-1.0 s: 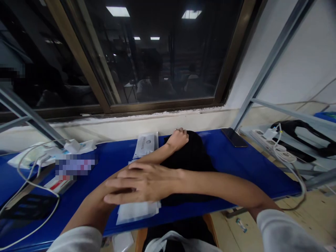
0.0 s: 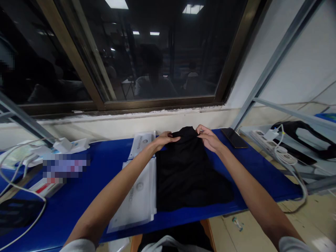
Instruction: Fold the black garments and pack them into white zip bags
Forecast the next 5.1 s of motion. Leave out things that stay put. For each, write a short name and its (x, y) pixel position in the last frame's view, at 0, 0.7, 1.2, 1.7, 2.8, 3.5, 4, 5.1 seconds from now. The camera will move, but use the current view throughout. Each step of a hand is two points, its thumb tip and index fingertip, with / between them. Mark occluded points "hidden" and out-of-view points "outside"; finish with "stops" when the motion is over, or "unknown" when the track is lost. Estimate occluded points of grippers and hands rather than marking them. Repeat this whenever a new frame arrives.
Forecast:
black garment: (189, 169) (189, 171) (190, 173) (188, 173) (189, 173) (188, 180) (189, 174) (190, 182)
left hand: (181, 138)/(177, 133) (176, 128)/(177, 139) (187, 154)/(186, 141) (177, 154)/(180, 158) (177, 162)/(176, 159) (164, 181)/(173, 176) (162, 163)/(170, 158) (177, 179)/(183, 167)
right hand: (196, 136)/(200, 134) (195, 137)/(193, 134) (199, 148)/(194, 140) (206, 147)/(204, 146) (202, 144)/(196, 140) (212, 174)/(203, 169) (219, 158)/(214, 153) (213, 178)/(210, 174)

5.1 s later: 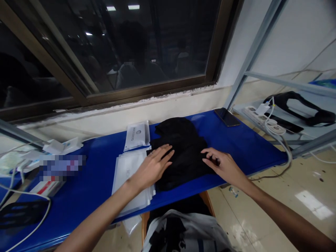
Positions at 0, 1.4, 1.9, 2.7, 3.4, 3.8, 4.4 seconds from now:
black garment: (184, 165) (186, 165) (183, 165) (184, 159) (168, 158) (165, 143) (163, 144)
left hand: (171, 164)/(176, 153) (175, 167)/(181, 160) (166, 152)/(171, 148) (185, 177)/(189, 164) (175, 170)/(182, 165) (167, 155)/(173, 153) (157, 140)/(162, 130)
right hand: (205, 159)/(202, 155) (214, 164)/(203, 164) (215, 165)/(204, 165) (214, 153)/(203, 157) (159, 152)/(158, 151) (165, 130)/(164, 130) (165, 136)/(167, 134)

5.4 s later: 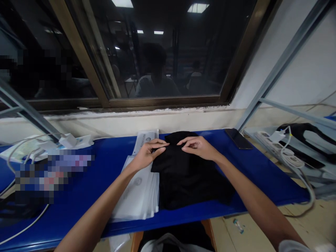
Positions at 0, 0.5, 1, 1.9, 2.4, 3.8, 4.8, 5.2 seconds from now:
black garment: (171, 158) (179, 145) (176, 151) (175, 150) (184, 151) (193, 146) hidden hidden
white zip bag: (135, 192) (135, 192) (135, 192) (135, 192) (138, 189) (175, 153) (183, 160) (182, 158)
left hand: (166, 149)/(171, 145) (159, 140)/(157, 138) (165, 145)/(159, 143) (170, 148)/(169, 149) (149, 174)/(146, 170) (184, 173)/(195, 154) (178, 156)/(178, 145) (178, 155)/(175, 143)
right hand: (182, 149)/(183, 153) (184, 143)/(183, 136) (179, 160)/(177, 147) (174, 155)/(175, 151) (185, 137)/(185, 139) (184, 147)/(183, 140) (182, 159)/(182, 152) (185, 152)/(183, 144)

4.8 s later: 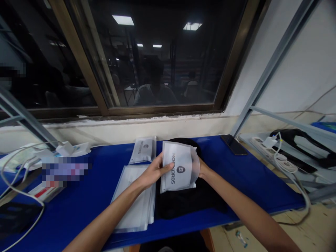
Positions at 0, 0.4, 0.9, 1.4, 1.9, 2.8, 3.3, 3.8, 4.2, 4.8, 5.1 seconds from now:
black garment: (191, 195) (191, 195) (191, 195) (191, 195) (191, 195) (191, 195) (191, 195) (191, 195) (191, 195) (189, 177) (189, 178)
white zip bag: (178, 167) (177, 164) (168, 150) (159, 145) (171, 146) (186, 134) (143, 139) (148, 144) (148, 147) (144, 147) (144, 147)
left hand: (175, 163)/(175, 152) (175, 162)/(172, 150) (169, 155)/(167, 149) (161, 149)/(158, 145) (182, 149)/(184, 143) (156, 123)/(158, 125) (145, 128)/(139, 128) (153, 137)/(148, 129) (157, 143)/(151, 137) (169, 146)/(168, 143) (169, 138)/(168, 139)
right hand: (178, 166)/(178, 159) (181, 158)/(180, 151) (179, 154)/(181, 138) (176, 155)/(174, 150) (182, 149)/(179, 152) (203, 133)/(203, 137) (179, 150)/(178, 150) (182, 147)/(181, 147) (195, 140)/(196, 136) (197, 138)/(198, 138) (194, 144)/(192, 138)

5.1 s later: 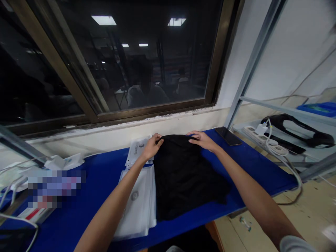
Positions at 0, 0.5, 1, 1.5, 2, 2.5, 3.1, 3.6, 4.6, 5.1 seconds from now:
black garment: (186, 176) (187, 179) (185, 175) (185, 175) (185, 173) (186, 167) (188, 173) stops
left hand: (163, 139)/(163, 140) (180, 164)/(178, 161) (170, 152)/(172, 150) (161, 175)/(166, 174) (166, 156)/(174, 153) (164, 159)/(173, 149) (181, 191)/(189, 176) (158, 205)/(172, 198) (159, 159)/(165, 158) (185, 169)/(190, 152)
right hand: (189, 142)/(187, 136) (193, 151)/(188, 151) (191, 147)/(189, 146) (205, 163)/(200, 166) (198, 154)/(192, 152) (200, 146)/(200, 143) (222, 183)/(218, 185) (230, 197)/(226, 198) (204, 157)/(203, 158) (203, 159)/(204, 157)

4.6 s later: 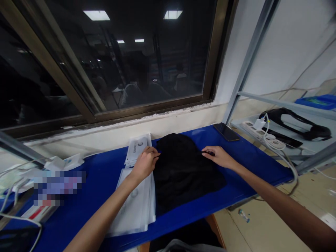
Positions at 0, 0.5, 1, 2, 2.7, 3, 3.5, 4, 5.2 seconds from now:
black garment: (183, 171) (185, 171) (185, 175) (182, 176) (183, 174) (186, 174) (186, 176) (187, 175) (172, 173)
left hand: (158, 156)/(163, 155) (184, 165)/(188, 148) (167, 186)/(168, 181) (155, 184)/(163, 182) (166, 182)/(180, 167) (166, 168)/(173, 161) (164, 166)/(166, 166) (180, 169)/(182, 167) (180, 190)/(181, 189)
right hand: (202, 153)/(201, 154) (201, 155)/(202, 153) (221, 172)/(212, 178) (205, 179)/(197, 174) (207, 173)/(192, 169) (206, 161)/(199, 155) (201, 161)/(201, 161) (201, 170)/(199, 162) (164, 163)/(164, 165)

